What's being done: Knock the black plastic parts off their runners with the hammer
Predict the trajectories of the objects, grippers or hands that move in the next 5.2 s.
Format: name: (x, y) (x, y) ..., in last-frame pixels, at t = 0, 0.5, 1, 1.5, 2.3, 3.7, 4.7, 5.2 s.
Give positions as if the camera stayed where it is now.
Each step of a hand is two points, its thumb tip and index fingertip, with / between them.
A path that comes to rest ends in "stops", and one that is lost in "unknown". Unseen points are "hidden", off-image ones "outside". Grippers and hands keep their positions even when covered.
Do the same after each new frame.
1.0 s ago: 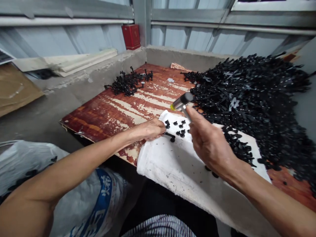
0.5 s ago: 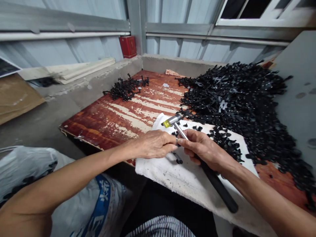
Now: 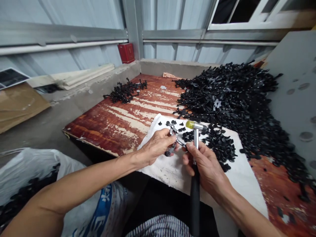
hammer with yellow tip and black handle: (196, 168) (195, 173) (199, 171) (199, 171) (207, 160) (189, 140) (201, 153) (209, 174)
black plastic runner with parts: (174, 140) (167, 141) (164, 140) (165, 140) (163, 139) (163, 139) (172, 141) (168, 134)
left hand: (180, 136)/(175, 141) (172, 130)/(169, 137) (167, 131)/(166, 137) (168, 131)/(167, 137) (168, 131)/(166, 139) (167, 133)/(165, 139) (174, 136)/(167, 135) (172, 130)/(170, 132)
right hand: (186, 140)/(188, 149) (185, 147)/(183, 155) (191, 148)/(189, 156) (191, 149)/(190, 155) (197, 144)/(195, 148) (189, 135)/(180, 122) (184, 134)/(192, 137) (200, 152)/(201, 158)

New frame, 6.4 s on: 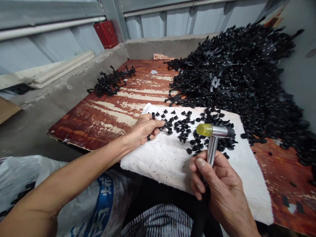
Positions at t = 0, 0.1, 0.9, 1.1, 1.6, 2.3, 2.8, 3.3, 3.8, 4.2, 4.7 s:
hammer with yellow tip and black handle: (207, 178) (208, 178) (208, 178) (208, 177) (207, 177) (205, 133) (198, 129) (197, 131) (281, 142) (273, 153) (280, 155)
left hand: (164, 123)/(159, 121) (164, 123)/(159, 121) (165, 123)/(160, 121) (164, 123)/(159, 121) (164, 121)/(160, 119) (163, 122)/(160, 122) (163, 123)/(159, 121) (164, 124)/(161, 123) (120, 65)/(112, 64) (178, 104)/(176, 98) (164, 95)/(167, 89)
right hand: (197, 157)/(199, 161) (196, 157)/(199, 162) (197, 157)/(199, 161) (197, 157)/(198, 160) (197, 158)/(198, 160) (200, 133)/(186, 113) (200, 130)/(184, 113) (197, 135)/(182, 118) (261, 119)/(258, 104) (257, 137)/(255, 127) (273, 133)/(269, 128)

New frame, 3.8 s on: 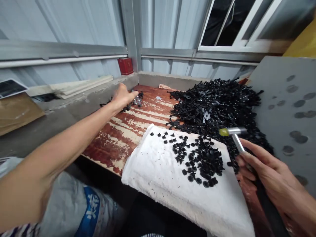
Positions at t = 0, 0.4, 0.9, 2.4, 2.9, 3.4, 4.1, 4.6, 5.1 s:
hammer with yellow tip and black handle: (252, 171) (251, 182) (256, 183) hidden hidden (248, 178) (171, 134) (169, 131) (170, 134)
black plastic runner with parts: hidden hidden (170, 113) (146, 138) (146, 138) (146, 137) (145, 137) stops
left hand: (139, 95)/(133, 94) (178, 129)/(177, 124) (168, 121)/(170, 116) (148, 134)/(145, 139) (148, 134)/(144, 139) (149, 134)/(145, 138) (147, 134)/(144, 136) stops
right hand: (237, 151)/(236, 140) (238, 166)/(238, 158) (249, 164)/(247, 159) unknown

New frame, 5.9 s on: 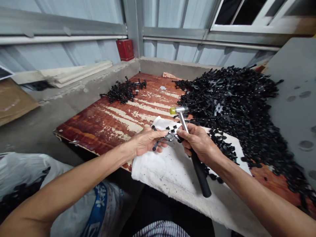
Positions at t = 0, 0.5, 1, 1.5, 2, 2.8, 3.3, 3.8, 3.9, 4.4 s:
hammer with yellow tip and black handle: (191, 146) (196, 170) (192, 176) (193, 175) (193, 175) (195, 136) (188, 135) (189, 135) (196, 137) (210, 180)
black plastic runner with parts: (167, 138) (161, 126) (161, 127) (160, 126) (161, 126) (162, 126) (161, 127) (161, 127) (159, 125) (172, 147)
left hand: (169, 132)/(165, 133) (165, 124)/(161, 124) (163, 126)/(161, 125) (162, 124)/(160, 125) (163, 126)/(161, 124) (165, 125)/(162, 122) (162, 125)/(161, 124) (163, 123)/(162, 123) (163, 121)/(162, 123) (175, 137)/(170, 143)
right hand: (174, 129)/(181, 132) (185, 150)/(184, 158) (182, 163)/(180, 169) (183, 162)/(180, 168) (184, 162)/(181, 168) (190, 134)/(179, 116) (183, 134)/(175, 119) (183, 134)/(175, 120) (188, 134)/(180, 118) (210, 167)/(203, 152)

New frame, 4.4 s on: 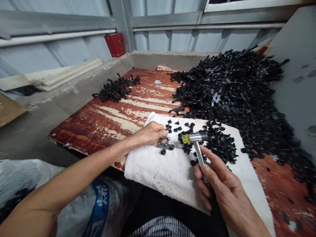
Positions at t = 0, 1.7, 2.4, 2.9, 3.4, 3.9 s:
hammer with yellow tip and black handle: (205, 176) (195, 142) (193, 142) (198, 145) (203, 159) (200, 172)
black plastic runner with parts: (165, 143) (165, 140) (163, 141) (163, 142) (174, 137) (164, 134)
left hand: (168, 133)/(162, 139) (167, 132)/(161, 138) (167, 133)/(160, 138) (166, 133)/(161, 137) (163, 131)/(156, 143) (165, 130)/(164, 136)
right hand: (203, 163)/(199, 146) (190, 142)/(180, 121) (190, 138)/(182, 118) (187, 137)/(181, 127) (186, 135)/(190, 142) (189, 149)/(186, 156)

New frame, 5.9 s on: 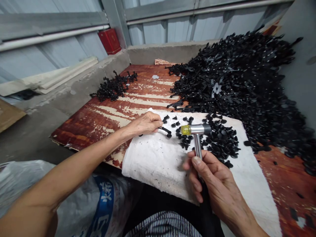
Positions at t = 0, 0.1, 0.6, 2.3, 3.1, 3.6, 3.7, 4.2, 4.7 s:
hammer with yellow tip and black handle: (200, 171) (200, 171) (199, 146) (250, 127) (267, 151) (231, 162) (227, 166) (209, 173) (209, 175)
black plastic runner with parts: hidden hidden hidden hidden (179, 100) (195, 144) (193, 141) (179, 135) (161, 121)
right hand: (192, 156)/(188, 158) (191, 155)/(187, 157) (190, 140)/(180, 118) (231, 114)/(228, 100) (247, 131)/(246, 130) (206, 141)/(208, 139) (205, 142)/(208, 142) (194, 149)/(194, 149) (196, 159)/(194, 159)

